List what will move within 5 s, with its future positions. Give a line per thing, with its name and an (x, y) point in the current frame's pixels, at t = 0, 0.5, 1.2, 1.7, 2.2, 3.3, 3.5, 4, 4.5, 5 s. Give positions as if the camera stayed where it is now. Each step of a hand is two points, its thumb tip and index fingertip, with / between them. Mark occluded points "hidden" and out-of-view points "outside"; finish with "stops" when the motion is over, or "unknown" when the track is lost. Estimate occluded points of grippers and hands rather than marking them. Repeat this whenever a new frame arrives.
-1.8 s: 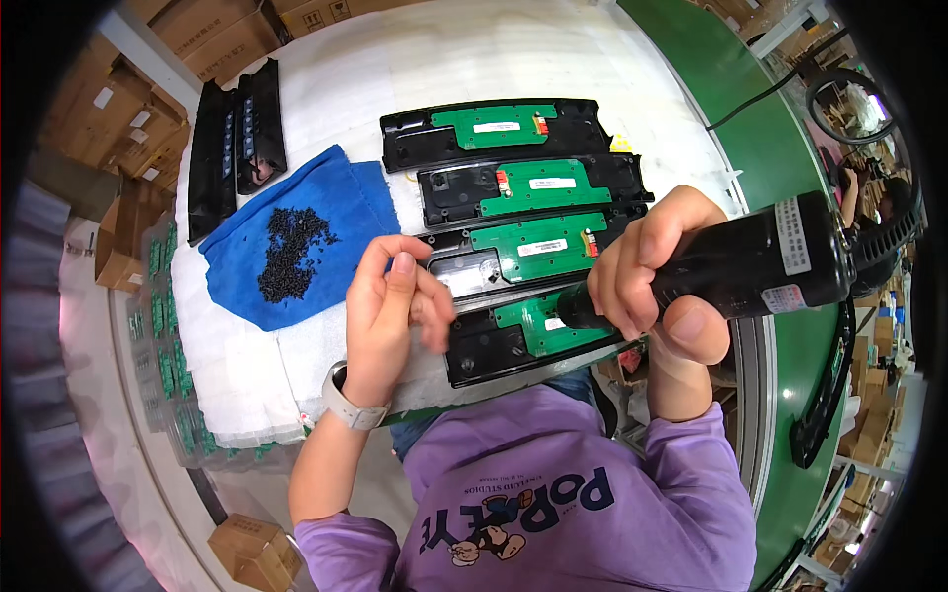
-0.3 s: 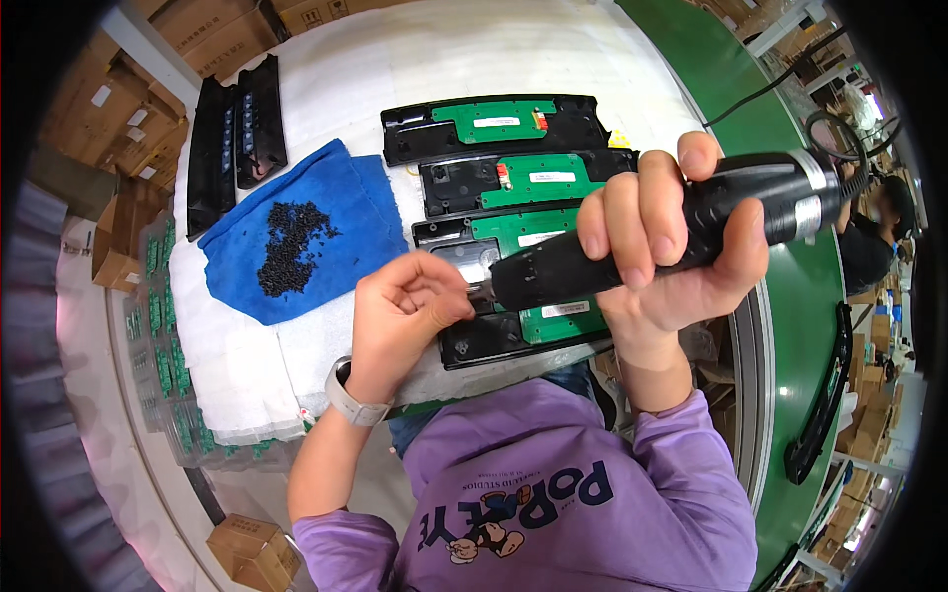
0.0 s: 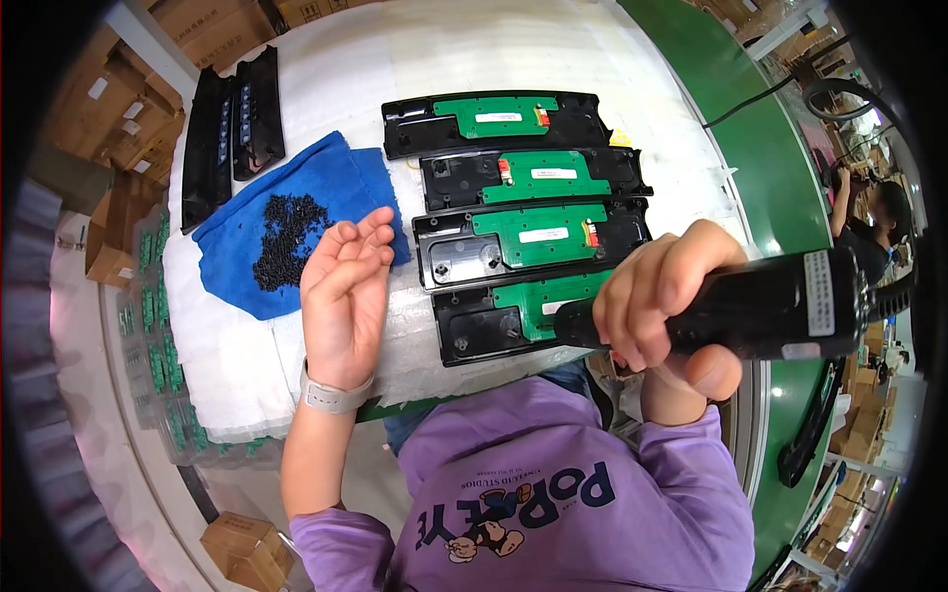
black electric screwdriver: (718, 311) (693, 354) (688, 354) (683, 232) (664, 231) (749, 253) (751, 271) (751, 257) (773, 287) (751, 268)
left hand: (361, 239)/(362, 228) (419, 244)/(439, 243) (438, 260)/(452, 263) (459, 279)/(461, 289) (477, 297)/(466, 290) (522, 363)/(534, 315) (523, 362)/(533, 315) (528, 352)/(530, 308) (292, 237)/(278, 237) (280, 225)/(276, 227)
right hand: (709, 387)/(677, 278) (627, 440)/(624, 345) (580, 412)/(601, 355) (796, 245)/(739, 165) (776, 226)/(702, 151) (738, 276)/(707, 218) (696, 312)/(689, 254) (747, 293)/(720, 227) (811, 333)/(787, 258) (787, 312)/(758, 240)

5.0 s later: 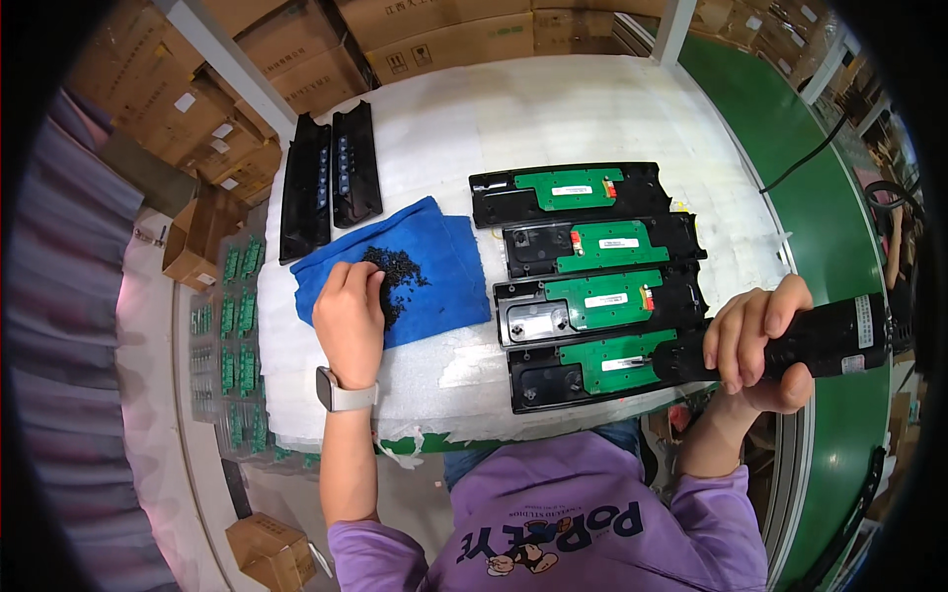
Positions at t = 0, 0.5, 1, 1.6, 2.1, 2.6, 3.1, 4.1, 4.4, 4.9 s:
black electric screwdriver: (770, 343) (766, 317) (747, 285) (737, 286) (734, 293) (773, 360) (745, 402) (753, 340) (792, 359) (788, 369)
left hand: (377, 273)/(373, 274) (436, 269)/(454, 270) (528, 304)/(545, 305) (549, 339)/(547, 329) (565, 360)/(565, 340) (544, 322)/(552, 320) (560, 318)/(572, 322) (577, 369)/(590, 352) (536, 323)/(552, 306) (537, 317)/(551, 321)
right hand: (798, 382)/(781, 317) (811, 342)/(770, 277) (833, 297)/(780, 224) (805, 297)/(753, 232) (798, 267)/(756, 227) (746, 402)/(734, 341) (646, 435)/(674, 398) (836, 347)/(794, 295) (795, 386)/(774, 331) (744, 405)/(748, 348)

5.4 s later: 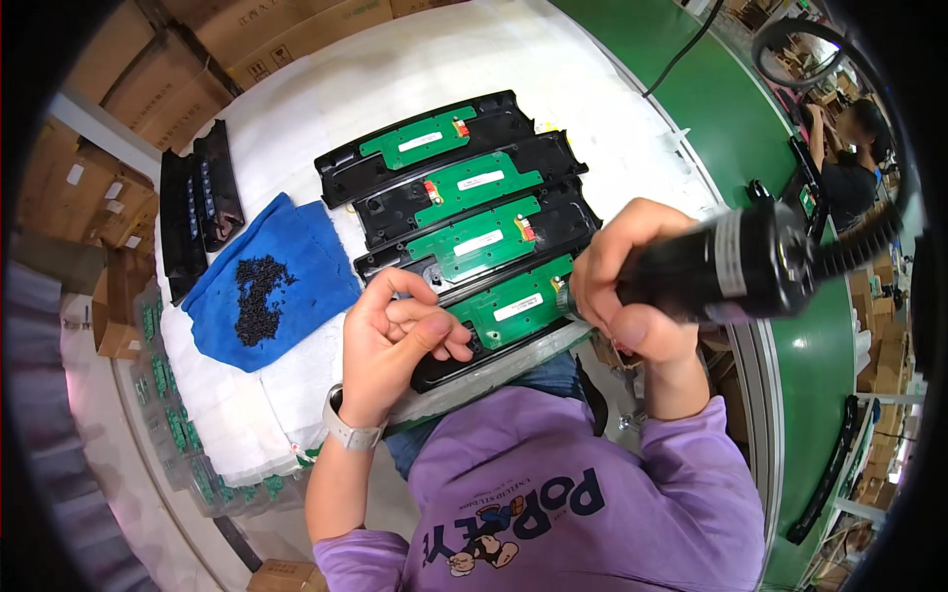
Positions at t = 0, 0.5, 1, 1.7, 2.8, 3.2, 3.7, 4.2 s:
black electric screwdriver: (689, 274) (692, 271) (653, 238) (650, 221) (661, 163) (723, 168) (640, 140) (643, 154)
black housing with green circuit board: (510, 311) (510, 311) (510, 311) (498, 323) (518, 311) (511, 303) (495, 239) (484, 249)
left hand: (440, 313)/(426, 298) (422, 298)/(437, 319) (457, 323)/(446, 323) (491, 362)/(464, 317) (502, 368)/(498, 310) (492, 354)/(490, 302) (428, 246)/(422, 222) (530, 312)/(550, 294)
right hand: (605, 325)/(609, 263) (671, 337)/(638, 260) (771, 234)/(693, 179) (723, 194)/(640, 165) (599, 198)/(608, 180) (702, 199)/(669, 140) (629, 138)/(645, 106) (472, 148)/(459, 108)

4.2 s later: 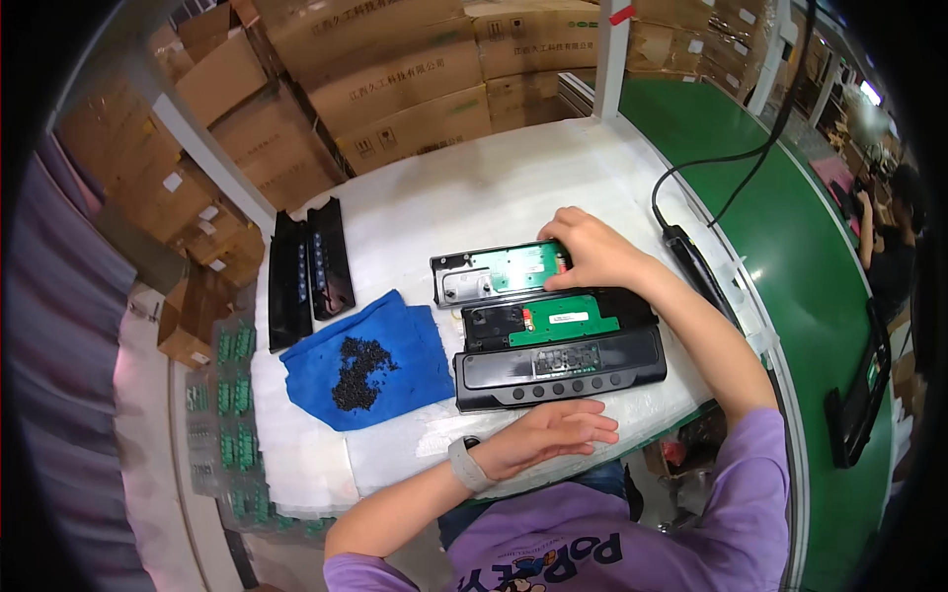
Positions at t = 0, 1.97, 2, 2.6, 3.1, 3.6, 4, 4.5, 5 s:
black housing with green circuit board: (521, 269) (760, 324) (787, 314) (825, 312) (787, 322) stops
black housing with green circuit board: (554, 320) (763, 335) (787, 326) (826, 315) (786, 324) stops
black housing with green circuit board: (560, 397) (755, 358) (781, 349) (824, 322) (784, 331) stops
black housing with green circuit board: (560, 367) (755, 346) (782, 336) (824, 319) (783, 326) stops
black plastic button panel: (293, 278) (293, 278) (293, 278) (296, 258) (528, 348) (530, 346) (529, 351) stops
left hand: (589, 423)/(608, 409) (455, 364)/(450, 351) (395, 326)/(384, 314) (275, 289)/(275, 289) (477, 342)/(477, 336) (498, 371)/(500, 360) (502, 382)/(497, 374) (500, 389)/(502, 376) (449, 326)/(429, 301)
right hand: (560, 276)/(552, 238) (752, 373)/(756, 291) (791, 356)/(791, 297) (844, 281)/(857, 278) (578, 329)/(570, 305) (565, 352)/(561, 338) (558, 360)/(560, 346) (566, 371)/(568, 355) (561, 379)/(550, 350)

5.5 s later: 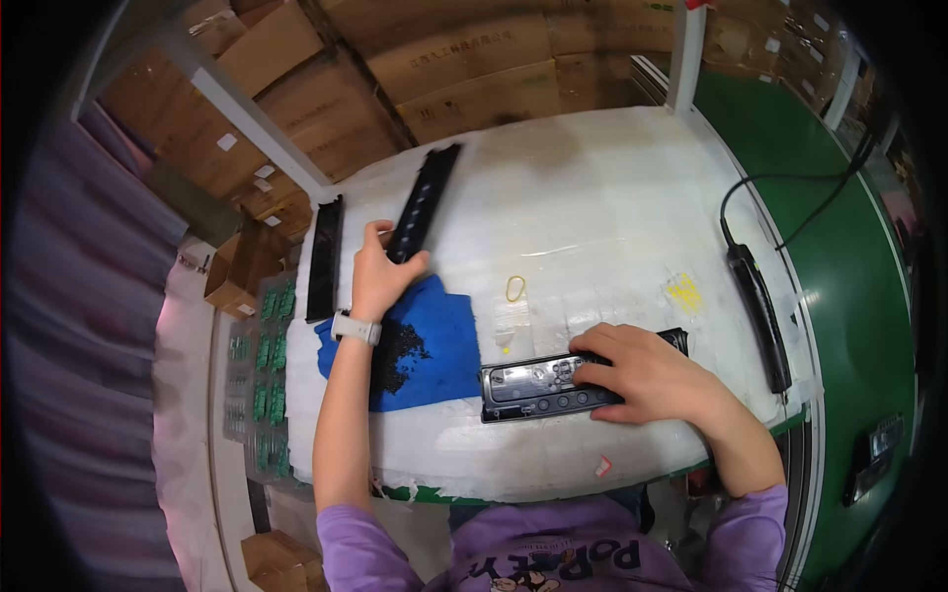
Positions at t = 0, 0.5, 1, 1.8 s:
black plastic button panel: (581, 379) (576, 417) stops
black plastic button panel: (422, 204) (581, 347) (580, 356) (579, 360)
black plastic button panel: (324, 258) (324, 258) (333, 238) (559, 276)
left hand: (424, 259)/(391, 228) (529, 364)/(533, 302) (346, 269)/(305, 250) (517, 315)/(526, 257)
right hand: (603, 413)/(589, 380) (601, 425)/(592, 393) (600, 389)/(590, 332) (622, 351)/(616, 321)

